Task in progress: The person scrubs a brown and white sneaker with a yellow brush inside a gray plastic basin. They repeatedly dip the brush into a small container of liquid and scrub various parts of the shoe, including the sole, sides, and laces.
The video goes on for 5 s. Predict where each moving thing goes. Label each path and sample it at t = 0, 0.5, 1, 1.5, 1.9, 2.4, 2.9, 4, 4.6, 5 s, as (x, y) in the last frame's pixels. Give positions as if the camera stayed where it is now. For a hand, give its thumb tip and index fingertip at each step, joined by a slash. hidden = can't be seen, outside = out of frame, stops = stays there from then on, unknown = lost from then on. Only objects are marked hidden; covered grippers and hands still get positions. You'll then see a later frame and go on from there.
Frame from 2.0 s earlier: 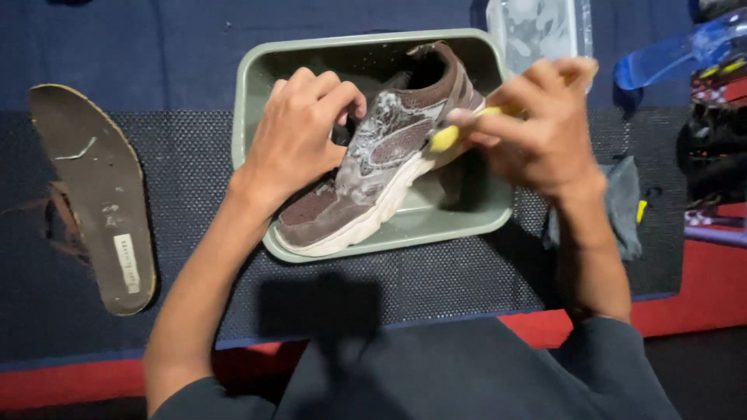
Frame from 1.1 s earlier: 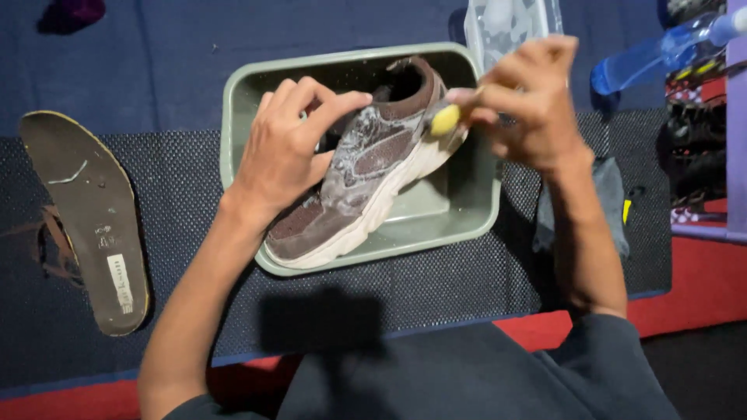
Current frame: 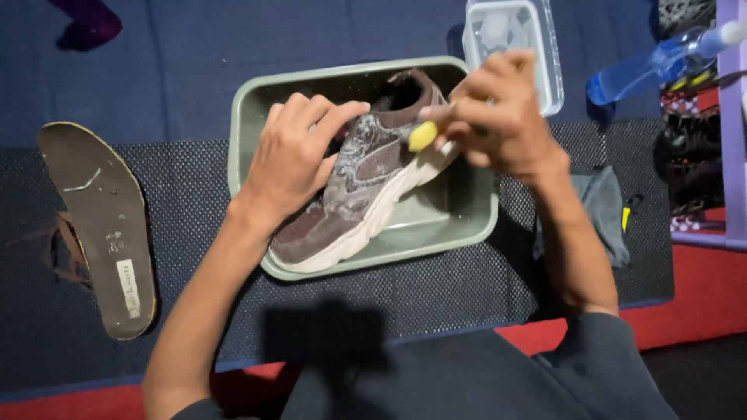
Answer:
brown and white sneaker: (364, 180) (364, 182) (357, 182) (352, 181) (351, 187) (352, 175) (352, 166) (363, 173) (362, 177) (364, 180)
yellow brush: (455, 114) (437, 121) (411, 154) (393, 159) (382, 159) (349, 181) (365, 170) (429, 155) (451, 147) (458, 123)
left hand: (341, 149)/(362, 105) (338, 151)/(360, 108) (348, 144)/(356, 119) (353, 139)/(354, 117) (359, 138)/(356, 119) (353, 149)/(345, 145) (350, 148)/(339, 148) (341, 142)/(338, 149) (363, 149)/(360, 110) (343, 153)/(362, 104)
right hand: (427, 139)/(421, 125) (409, 143)/(407, 131) (403, 154)/(421, 158) (380, 172)/(376, 165) (373, 162)/(390, 162) (355, 183)/(337, 186) (354, 207)/(343, 200) (413, 179)/(413, 173) (436, 140)/(424, 145) (458, 132)/(463, 129)

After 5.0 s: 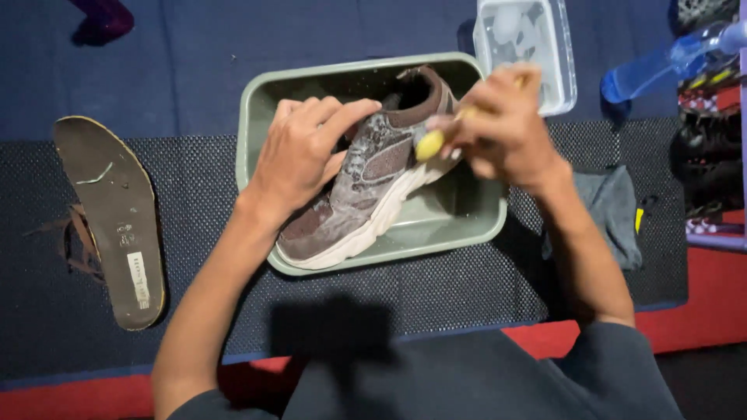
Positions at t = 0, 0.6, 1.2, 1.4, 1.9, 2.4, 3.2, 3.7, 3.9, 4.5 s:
yellow brush: (467, 118) (446, 112) (519, 78) (587, 93) (571, 98) (572, 103) (564, 123) (556, 130) stops
blue spray bottle: (676, 63) (676, 63) (676, 63) (676, 63) (676, 63) (676, 63) (676, 63) (676, 63) (685, 68) (536, 155)
right hand: (467, 127)/(472, 124) (438, 129)/(440, 124) (508, 87)/(482, 70) (579, 96)/(596, 62) (552, 104)/(554, 92) (553, 106)/(554, 94) (550, 138)/(563, 109) unknown

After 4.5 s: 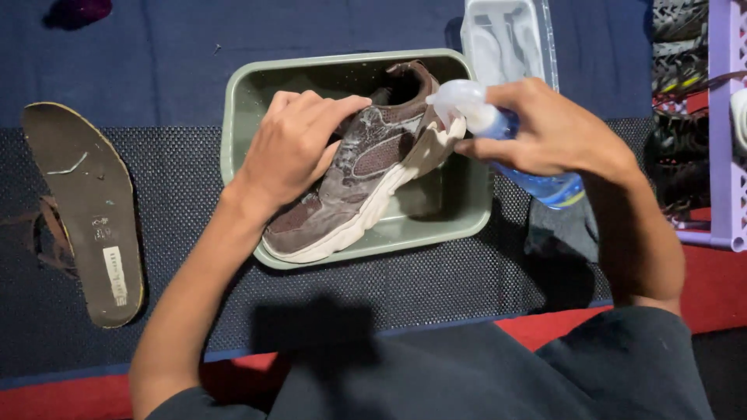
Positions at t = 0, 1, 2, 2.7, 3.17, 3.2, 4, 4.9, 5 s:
yellow brush: (540, 131) (540, 131) (572, 101) (437, 127) (425, 125) (428, 114) (452, 93) (447, 105) (471, 78)
blue spray bottle: (523, 152) outside (665, 59) stops
right hand: (459, 153)/(471, 143) outside (553, 116)/(569, 89) (424, 133)/(425, 109) (409, 137)/(404, 123) (415, 124)/(411, 112) (423, 102)/(419, 94) (432, 114)/(431, 97) (441, 107)/(437, 89)

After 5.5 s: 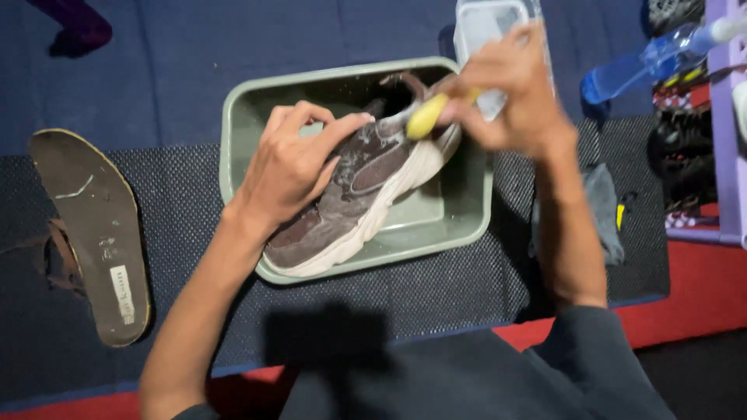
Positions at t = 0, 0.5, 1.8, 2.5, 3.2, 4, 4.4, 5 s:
yellow brush: (459, 98) (443, 118) (404, 121) (419, 120) (445, 119) (436, 139) (464, 119) (478, 84)
right hand: (438, 108)/(435, 95) (427, 124)/(425, 107) (388, 132)/(379, 114) (403, 144)/(388, 127) (426, 137)/(413, 126) (432, 143)/(425, 132) (437, 145)/(437, 122) (456, 113)/(450, 110)

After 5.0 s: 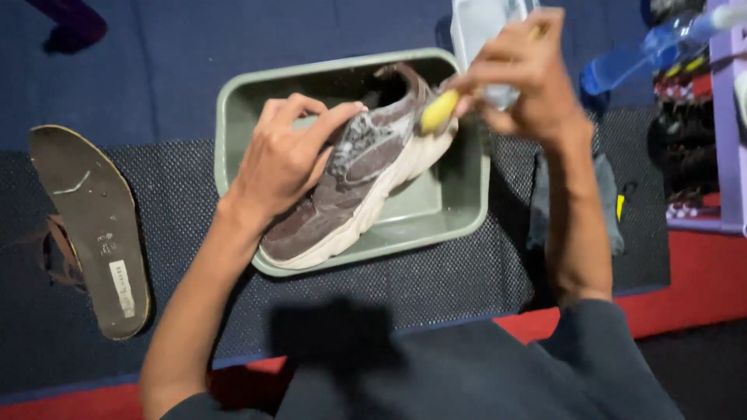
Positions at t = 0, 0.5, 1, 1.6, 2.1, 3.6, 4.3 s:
yellow brush: (473, 85) (453, 101) (443, 99) (425, 106) (399, 129) (454, 139) (477, 92)
right hand: (451, 113)/(445, 111) (439, 108)/(433, 96) (426, 110)/(418, 97) (413, 115)/(402, 105) (398, 127)/(376, 118) (449, 136)/(439, 126) (453, 110)/(444, 97)

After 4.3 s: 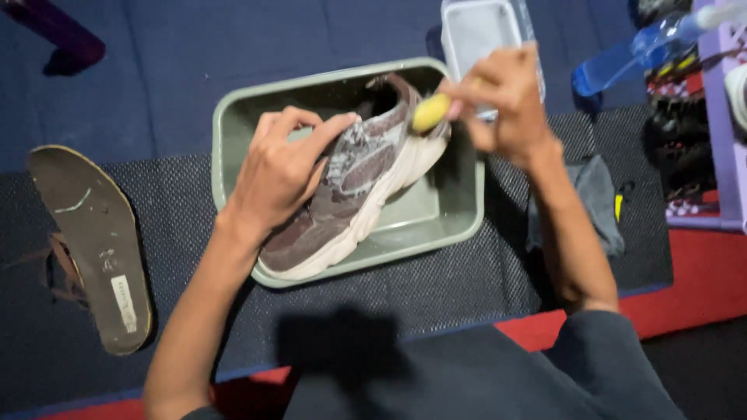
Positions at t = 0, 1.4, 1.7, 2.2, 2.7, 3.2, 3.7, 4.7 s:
yellow brush: (465, 91) (424, 98) (398, 119) (386, 122) (402, 140) (421, 146) (432, 149) (459, 106)
right hand: (441, 110)/(432, 98) (410, 112)/(398, 100) (393, 124)/(375, 114) (370, 144)/(351, 128) (380, 188)/(368, 146) (405, 163)/(396, 151) (431, 179)/(403, 137) (450, 109)/(438, 101)

